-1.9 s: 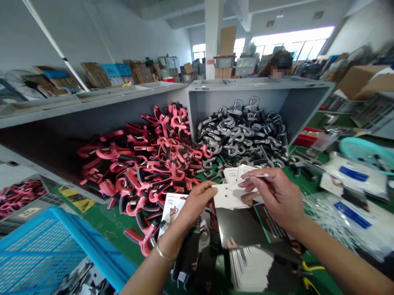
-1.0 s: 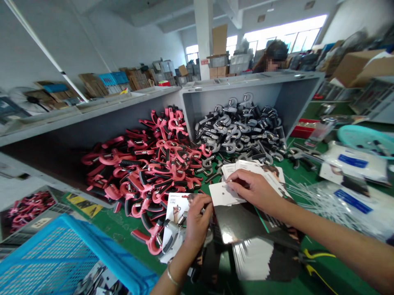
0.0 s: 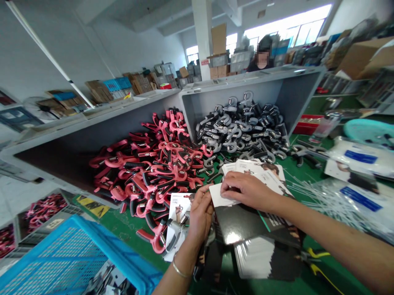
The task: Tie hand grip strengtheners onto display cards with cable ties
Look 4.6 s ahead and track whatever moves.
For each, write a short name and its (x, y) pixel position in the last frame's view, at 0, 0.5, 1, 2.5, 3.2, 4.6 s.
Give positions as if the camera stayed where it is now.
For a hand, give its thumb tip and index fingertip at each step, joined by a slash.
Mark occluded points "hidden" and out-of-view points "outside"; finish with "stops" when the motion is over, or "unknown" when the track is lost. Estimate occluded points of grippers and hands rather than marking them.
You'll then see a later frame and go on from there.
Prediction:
printed display card: (239, 213) (248, 198) (261, 203) (265, 213) (267, 215) (263, 208)
white cable tie: (222, 195) (251, 214) (268, 223) (268, 230) (268, 233) hidden
white cable tie: hidden (270, 164) (267, 192) (250, 184) (259, 188) (257, 205)
left hand: (211, 191)/(212, 186) (226, 199)/(222, 194) (185, 184)/(186, 182) (242, 179)/(248, 179) (259, 189)/(265, 191) (275, 241)/(277, 243)
right hand: (224, 193)/(225, 195) (287, 163)/(279, 157) (299, 197)/(293, 189) (281, 208)/(276, 204) (264, 196)/(261, 202) (259, 193)/(253, 185)

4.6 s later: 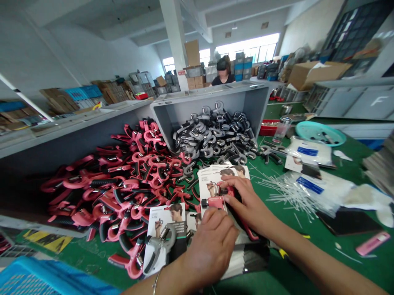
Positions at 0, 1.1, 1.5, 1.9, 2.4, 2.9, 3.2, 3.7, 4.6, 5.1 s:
printed display card: (229, 206) (224, 217) (224, 216) (224, 215) (223, 213) (223, 213) (223, 212) (223, 214) (226, 208) (216, 221)
pink hand grip strengthener: (225, 202) (218, 206) (218, 205) (219, 205) (218, 204) (218, 204) (218, 203) (219, 205) (221, 200) (216, 212)
white cable tie: hidden (208, 235) (206, 228) (215, 221) (213, 222) (212, 222) (212, 222) (214, 223) (213, 226) (201, 228)
left hand: (238, 235)/(242, 237) (200, 235)/(211, 227) (200, 222)/(206, 217) (212, 221)/(216, 216) (208, 223)/(212, 217) (206, 223)/(211, 219) (207, 226)/(214, 221) (210, 224)/(214, 222) (213, 230)/(211, 222) (201, 216)/(195, 208)
right hand: (225, 194)/(220, 187) (219, 245)/(211, 244) (216, 229)/(209, 233) (221, 225)/(220, 229) (217, 223)/(220, 229) (217, 225)/(218, 228) (215, 227)/(217, 231) (217, 224)/(217, 224) (218, 228)/(219, 234) (298, 274)/(285, 238)

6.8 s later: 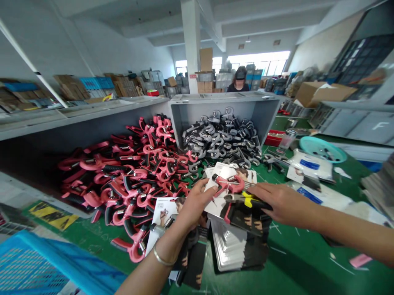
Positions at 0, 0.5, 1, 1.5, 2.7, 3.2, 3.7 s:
printed display card: (233, 199) (233, 197) (225, 194) (191, 232) (182, 265) stops
pink hand grip strengthener: (228, 189) (228, 188) (217, 188) (193, 232) (191, 259) stops
yellow-handled cutting pliers: (247, 200) (241, 197) (265, 192) (279, 241) hidden hidden (270, 245)
printed display card: (239, 225) (239, 225) (239, 225) (239, 225) hidden hidden (219, 206)
left hand: (220, 186)/(216, 180) (220, 185)/(216, 179) (201, 186)/(199, 178) (182, 233)/(177, 219) unknown
right hand: (260, 200)/(247, 189) (249, 194)/(230, 181) (263, 197)/(257, 183) (271, 227)/(271, 219) unknown

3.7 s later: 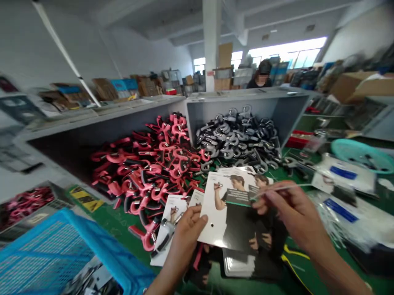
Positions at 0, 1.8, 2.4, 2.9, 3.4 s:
printed display card: (230, 211) (201, 193) (215, 216) (214, 215) (210, 209)
white cable tie: (277, 189) hidden (210, 203) (213, 202) (214, 202)
left hand: (211, 213)/(208, 211) (163, 202)/(164, 185) (204, 209)/(203, 212) unknown

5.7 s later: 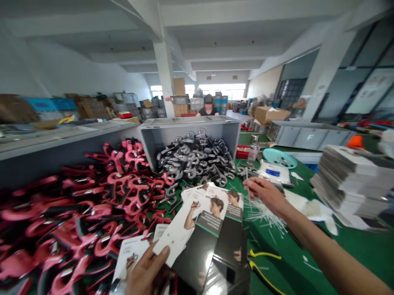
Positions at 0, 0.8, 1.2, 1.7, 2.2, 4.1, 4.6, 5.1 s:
printed display card: (191, 238) (195, 239) (197, 239) (195, 243) (197, 241) hidden (218, 229) (218, 229)
gray hand grip strengthener: (246, 171) (246, 171) (246, 171) (246, 171) (246, 171) (251, 172) (223, 191) (216, 227)
white cable tie: (200, 225) hidden hidden hidden hidden hidden (215, 220) (215, 220)
white cable tie: (249, 188) (198, 194) (187, 208) (178, 217) (178, 221) hidden (222, 251) (222, 251)
left hand: (172, 243)/(172, 236) (158, 223)/(164, 219) (176, 228)/(172, 220) (170, 253)/(177, 248) (181, 232)/(182, 219) unknown
right hand: (251, 181)/(248, 184) (189, 198)/(187, 199) (185, 211)/(180, 212) (182, 212)/(182, 217) (179, 217)/(179, 219) (249, 167)/(249, 164) (238, 197)/(247, 201) (231, 227)/(230, 222)

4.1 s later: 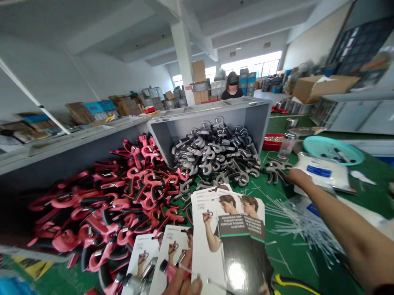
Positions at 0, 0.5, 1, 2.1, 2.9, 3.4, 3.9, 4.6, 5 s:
printed display card: hidden (227, 252) (227, 252) (228, 261) (224, 256) (225, 251) (221, 254) (224, 258) (222, 256)
gray hand grip strengthener: (280, 170) (235, 201) (223, 250) (224, 252) (221, 234) (213, 250) (213, 251) (216, 251) (218, 251)
white cable tie: hidden outside outside outside outside outside outside (207, 287) (216, 288)
right hand: (276, 165)/(276, 161) (255, 220)/(269, 225) (241, 265)/(241, 253) (219, 250)/(223, 256) (222, 235)/(216, 227) outside outside (219, 293)/(213, 290) (225, 287)/outside

